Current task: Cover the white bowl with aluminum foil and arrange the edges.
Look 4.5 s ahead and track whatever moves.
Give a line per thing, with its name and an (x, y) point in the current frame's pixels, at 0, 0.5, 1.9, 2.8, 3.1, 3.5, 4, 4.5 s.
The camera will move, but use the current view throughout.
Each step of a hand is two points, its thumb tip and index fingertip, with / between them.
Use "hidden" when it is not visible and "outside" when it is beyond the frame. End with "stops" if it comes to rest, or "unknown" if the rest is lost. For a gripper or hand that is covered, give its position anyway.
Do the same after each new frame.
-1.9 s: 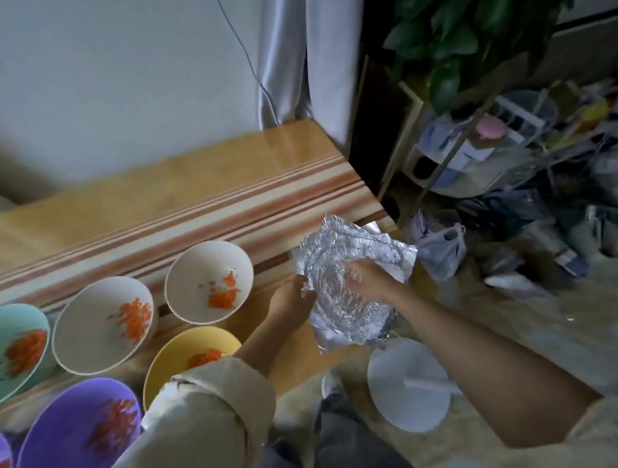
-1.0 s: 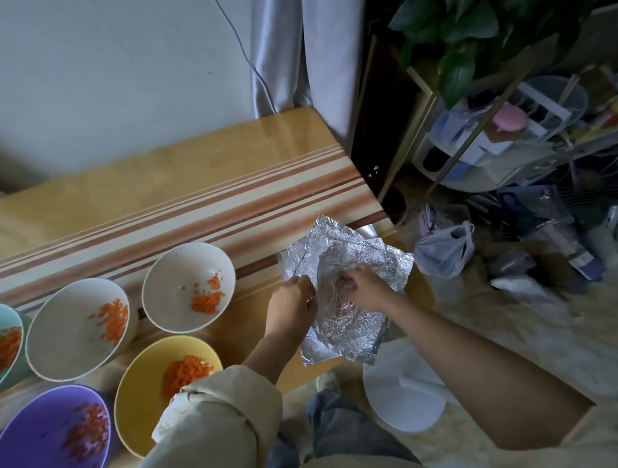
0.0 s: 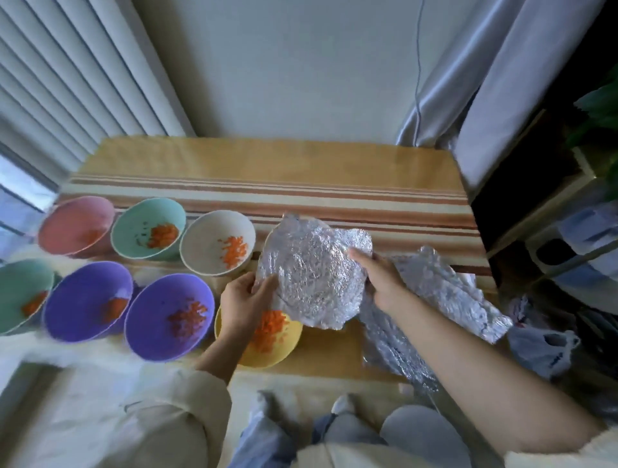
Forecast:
crinkled aluminum foil sheet: (312, 271) (263, 321) (290, 348) (287, 337) (294, 338) (296, 338) (293, 344) (293, 344)
left hand: (276, 277)/(266, 298) (220, 336)/(217, 347) (241, 333)/(239, 352) (296, 355)/(290, 322) (290, 357)/(289, 326) (295, 341)/(288, 308) (274, 330)/(269, 302) (243, 324)/(250, 336)
right hand: (345, 253)/(347, 259) (289, 309)/(296, 313) (338, 322)/(341, 344) (301, 314)/(316, 288) (302, 334)/(320, 305) (300, 331)/(315, 301) (318, 321)/(324, 304) (334, 324)/(325, 329)

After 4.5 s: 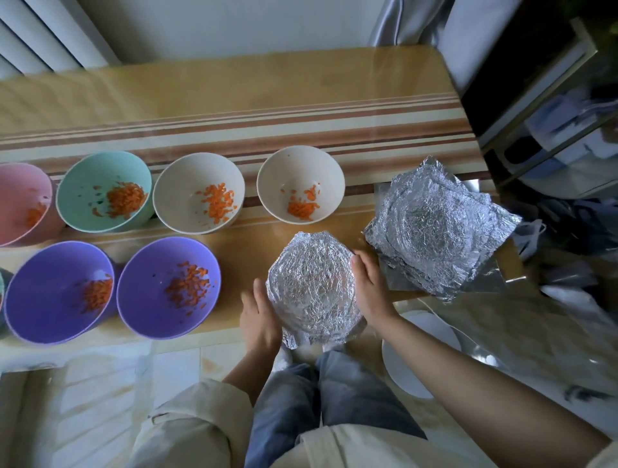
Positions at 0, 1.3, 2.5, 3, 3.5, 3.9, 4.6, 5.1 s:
left hand: (256, 278)/(263, 289) (281, 278)/(269, 257) (290, 249)/(293, 244) (272, 289)/(265, 271) (269, 301)/(263, 303) (286, 311)/(284, 322) (294, 316)/(292, 330) (296, 318)/(299, 335)
right hand: (354, 257)/(345, 265) (333, 249)/(329, 228) (314, 243)/(309, 236) (323, 288)/(323, 280) (315, 340)/(318, 329) (312, 333)/(320, 336) (306, 333)/(311, 335) (317, 335)/(322, 337)

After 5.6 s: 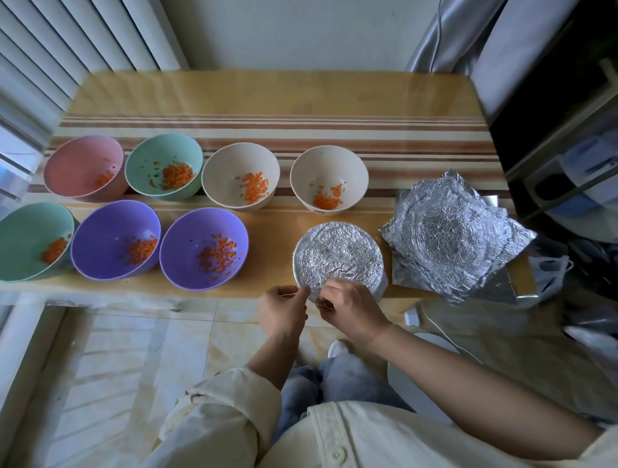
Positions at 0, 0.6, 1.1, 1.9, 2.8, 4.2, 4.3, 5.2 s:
left hand: (308, 286)/(307, 294) (299, 271)/(297, 277) (293, 260)/(294, 261) (303, 279)/(308, 289) (296, 263)/(297, 273) (294, 266)/(298, 282) (297, 263)/(298, 280) (306, 272)/(310, 283)
right hand: (322, 306)/(328, 306) (328, 306)/(330, 306) (328, 304)/(329, 304) (323, 301)/(326, 299) (324, 298)/(323, 294) (330, 303)/(333, 293) (331, 297)/(332, 294) (323, 295)/(322, 290)

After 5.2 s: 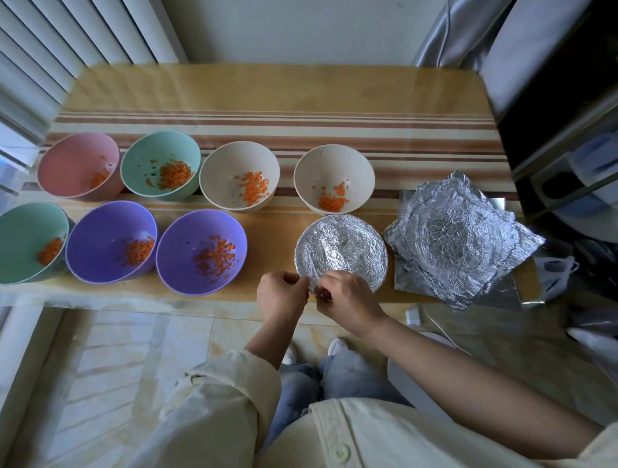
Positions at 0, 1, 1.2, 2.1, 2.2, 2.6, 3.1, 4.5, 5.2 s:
left hand: (306, 278)/(310, 289) (299, 271)/(302, 282) (309, 271)/(303, 288) (304, 282)/(314, 291) (302, 280)/(313, 283) (315, 280)/(315, 305) (302, 273)/(305, 296) (309, 279)/(317, 302) (300, 274)/(307, 297)

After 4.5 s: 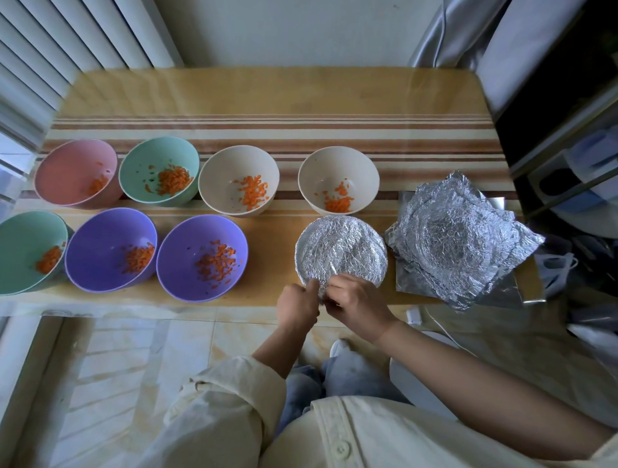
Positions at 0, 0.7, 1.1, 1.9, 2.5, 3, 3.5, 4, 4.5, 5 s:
left hand: (311, 282)/(319, 306) (302, 278)/(309, 300) (309, 286)/(315, 308) (313, 273)/(309, 300) (300, 269)/(294, 285) (300, 255)/(298, 268) (312, 285)/(314, 293) (307, 281)/(310, 296) (313, 272)/(301, 281) (316, 289)/(325, 293)
right hand: (330, 302)/(335, 304) (329, 305)/(332, 299) (330, 306)/(330, 302) (328, 300)/(329, 301) (330, 300)/(332, 303) (330, 302)/(333, 304) (327, 301)/(330, 302) (325, 313)/(321, 298) (335, 304)/(335, 306) (329, 303)/(332, 304)

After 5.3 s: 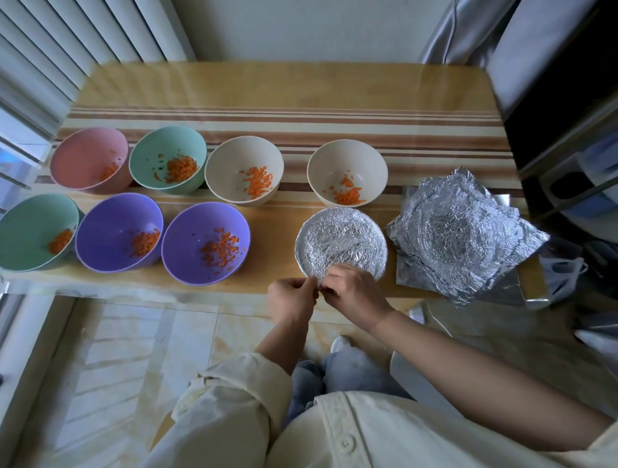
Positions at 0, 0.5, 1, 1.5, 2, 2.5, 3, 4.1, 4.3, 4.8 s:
crinkled aluminum foil sheet: (341, 247) (340, 249) (342, 248) (342, 247) (341, 247) (342, 245) (341, 248) (335, 250) (334, 254) (330, 260)
yellow bowl: (341, 247) (340, 249) (342, 248) (342, 247) (341, 247) (342, 245) (341, 248) (335, 250) (334, 254) (330, 260)
left hand: (318, 278)/(324, 287) (306, 274)/(315, 278) (313, 272)/(318, 294) (309, 274)/(304, 297) (303, 262)/(294, 285) (313, 273)/(314, 294) (307, 270)/(305, 291) (304, 284)/(311, 293) (297, 277)/(303, 288) (290, 247)/(296, 237)
right hand: (327, 292)/(326, 291) (336, 297)/(338, 293) (331, 291)/(330, 291) (327, 289)/(331, 290) (335, 291)/(336, 291) (330, 291)/(331, 290) (322, 292)/(327, 291) (317, 293)/(321, 292) (309, 290)/(319, 285) (368, 235)/(361, 225)

